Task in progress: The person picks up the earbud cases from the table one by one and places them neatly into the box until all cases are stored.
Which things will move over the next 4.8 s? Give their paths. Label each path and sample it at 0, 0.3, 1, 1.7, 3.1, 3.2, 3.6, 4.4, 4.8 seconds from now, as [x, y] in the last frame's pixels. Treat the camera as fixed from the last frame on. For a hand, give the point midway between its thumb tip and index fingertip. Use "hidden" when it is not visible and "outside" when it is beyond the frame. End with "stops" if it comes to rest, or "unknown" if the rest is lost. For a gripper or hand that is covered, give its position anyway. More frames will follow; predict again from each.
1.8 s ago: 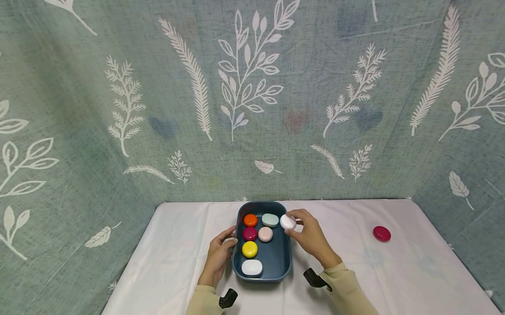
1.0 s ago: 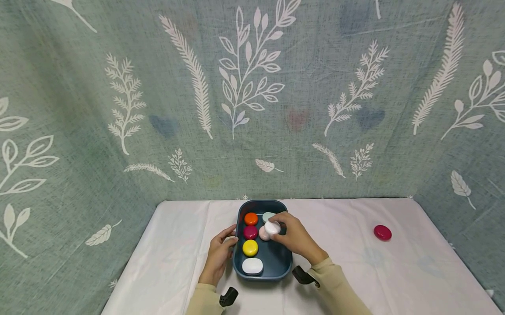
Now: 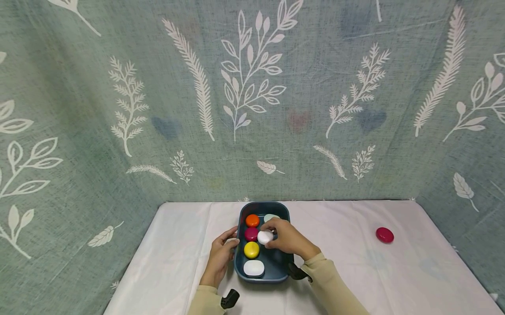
round white earbud case: [265, 237] [265, 239] [269, 251] stops
right hand: [257, 240] [257, 243] [260, 246] [284, 227] [363, 229] [367, 230] [376, 232] [380, 235] [378, 236]

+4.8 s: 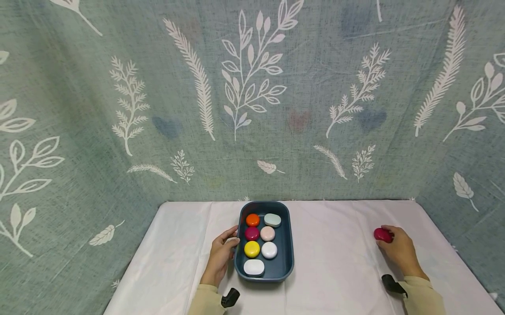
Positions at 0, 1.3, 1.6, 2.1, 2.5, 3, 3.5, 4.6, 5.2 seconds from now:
round crimson earbud case: [383, 234] [346, 229] [339, 227] [325, 225] [316, 223] [305, 221] [293, 222] [270, 234] [268, 246]
right hand: [378, 236] [339, 231] [332, 230] [318, 227] [309, 225] [298, 223] [285, 224] [262, 237] [260, 251]

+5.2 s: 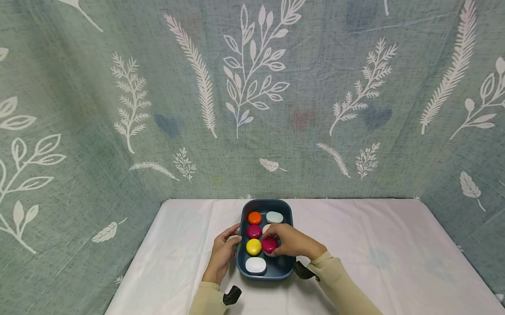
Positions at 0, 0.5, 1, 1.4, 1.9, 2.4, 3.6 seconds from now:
round crimson earbud case: [270, 245] [271, 251] [278, 266] stops
right hand: [261, 250] [263, 255] [265, 255] [271, 241] [289, 227] [307, 228] [336, 233]

